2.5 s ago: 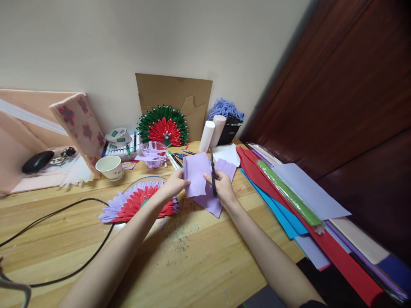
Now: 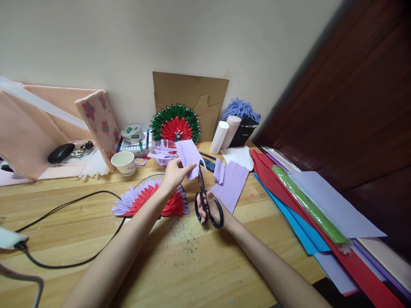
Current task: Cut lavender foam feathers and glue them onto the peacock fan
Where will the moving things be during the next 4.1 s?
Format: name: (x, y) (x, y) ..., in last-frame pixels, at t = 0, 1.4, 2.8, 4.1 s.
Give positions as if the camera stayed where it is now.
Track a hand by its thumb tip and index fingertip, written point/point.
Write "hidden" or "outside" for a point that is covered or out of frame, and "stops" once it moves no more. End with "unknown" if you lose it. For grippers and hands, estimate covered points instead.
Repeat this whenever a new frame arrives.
small lavender foam sheet: (188, 157) (195, 162) (197, 168) (203, 170)
left hand: (199, 164)/(194, 168) (202, 172)/(196, 168) (193, 163)/(191, 162) (195, 160)/(197, 157)
right hand: (211, 191)/(198, 204) (214, 190)/(194, 204) (202, 201)/(200, 212) (221, 193)/(202, 213)

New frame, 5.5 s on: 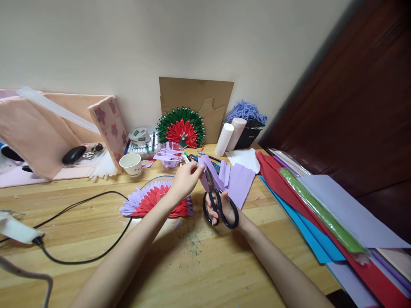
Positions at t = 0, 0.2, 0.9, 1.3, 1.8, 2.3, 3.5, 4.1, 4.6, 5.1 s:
black scissors: (215, 195) (216, 194) (216, 193) (214, 195) (215, 195) (215, 193) (228, 183) (227, 201) stops
small lavender foam sheet: (209, 173) (213, 174) (208, 178) (204, 180) (205, 182) (203, 183) (215, 176) stops
lavender foam feather: hidden hidden hidden hidden hidden hidden (212, 174) (215, 182) (216, 183) (216, 187)
left hand: (205, 165)/(202, 177) (207, 167)/(205, 178) (205, 167)/(202, 177) (205, 166)/(202, 176) (208, 171)/(204, 180) (205, 168)/(202, 178) (216, 178)/(212, 182) (215, 180)/(213, 174) (218, 183)/(218, 182) (214, 188)/(214, 189)
right hand: (227, 192)/(210, 205) (230, 190)/(209, 204) (222, 195)/(211, 205) (224, 199)/(209, 207) (224, 199)/(208, 208) (218, 197)/(210, 206) (217, 182)/(215, 189) (220, 182)/(219, 181) (220, 184)/(219, 182) (220, 189)/(218, 189)

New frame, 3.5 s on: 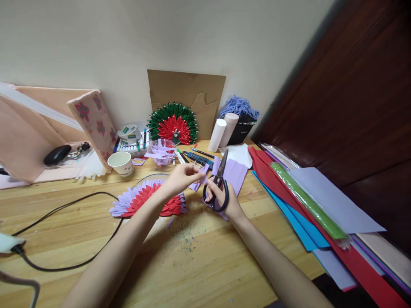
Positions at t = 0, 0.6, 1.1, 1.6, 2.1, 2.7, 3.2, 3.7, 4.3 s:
black scissors: (219, 180) (218, 197) stops
lavender foam feather: (204, 171) (206, 179) (208, 180) (208, 183) (210, 184) (207, 186) (209, 182) stops
left hand: (208, 175)/(204, 179) (207, 176)/(205, 171) (209, 179)/(210, 179) (205, 184)/(206, 185) (211, 184)/(210, 188) (206, 184)/(208, 188) (209, 183)/(209, 185) (203, 180)/(205, 186) (211, 183)/(213, 182)
right hand: (209, 178)/(207, 186) (212, 179)/(211, 177) (212, 180)/(211, 178) (212, 185)/(211, 185) (213, 184)/(213, 184) (212, 187)/(208, 188) (211, 183)/(211, 184) stops

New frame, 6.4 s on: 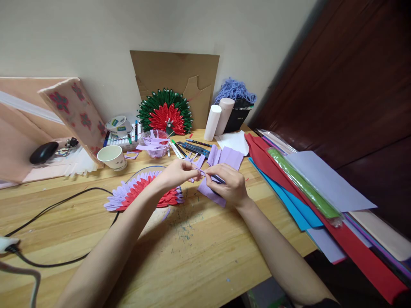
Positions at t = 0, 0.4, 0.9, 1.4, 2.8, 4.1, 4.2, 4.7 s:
left hand: (201, 174)/(201, 181) (201, 172)/(202, 179) (203, 173)/(203, 175) (205, 174)/(211, 170) (199, 163)/(199, 165) (206, 167)/(202, 174) (206, 169)/(203, 173) (200, 168)/(201, 173)
right hand: (209, 177)/(205, 177) (208, 176)/(203, 173) (206, 173)/(208, 174) (206, 171)/(207, 173) (212, 169)/(212, 169) (207, 170)/(207, 171) (206, 171)/(206, 171) (205, 174)/(205, 175)

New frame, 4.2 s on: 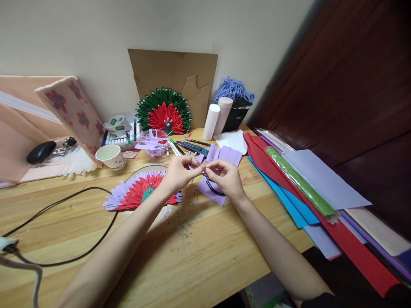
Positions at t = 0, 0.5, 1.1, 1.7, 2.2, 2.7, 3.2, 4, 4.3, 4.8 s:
lavender foam feather: (204, 167) (200, 170) (199, 167) (198, 169) (198, 168) (198, 167) (194, 166) (72, 232) outside outside
white hot glue gun: (5, 244) (5, 244) (5, 244) (5, 244) (5, 244) (5, 244) (5, 244) (5, 244) (5, 244) outside
left hand: (205, 167)/(201, 172) (199, 167)/(200, 172) (199, 162)/(198, 164) (199, 163)/(196, 167) (202, 161)/(200, 167) (200, 160)/(196, 165) (180, 152)/(177, 164) (65, 237)/(72, 239) outside outside
right hand: (204, 170)/(205, 170) (204, 173)/(204, 174) (203, 173)/(200, 174) (201, 172)/(199, 175) (201, 172)/(199, 174) (202, 170)/(200, 174) (198, 174)/(197, 176) (101, 216)/(98, 214) (24, 237)/(40, 221) outside

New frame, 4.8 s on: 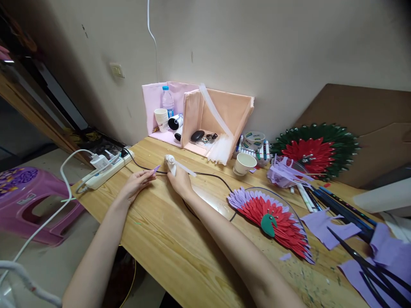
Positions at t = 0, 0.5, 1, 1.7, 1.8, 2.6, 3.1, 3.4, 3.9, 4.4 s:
lavender foam feather: (156, 169) (161, 174) (160, 176) (160, 176) (160, 176) (159, 172) (182, 193) (235, 219) (328, 284) (301, 236)
white hot glue gun: (171, 164) (183, 177) (182, 178) (182, 179) (182, 179) (185, 167) (177, 170) stops
left hand: (156, 172)/(155, 174) (161, 176)/(159, 177) (161, 177)/(160, 178) (161, 177)/(161, 178) (161, 177)/(161, 178) (157, 175)/(159, 175) (180, 194)/(179, 196) (232, 215)/(232, 214) (305, 256)/(322, 266) (252, 188)/(250, 183)
right hand: (170, 171)/(168, 171) (181, 187)/(180, 189) (180, 189)/(178, 190) (180, 189)/(178, 192) (180, 189)/(178, 190) (180, 177)/(180, 181) (182, 189)/(183, 181) (238, 210)/(231, 214) (320, 261)/(309, 263) (302, 226)/(301, 230)

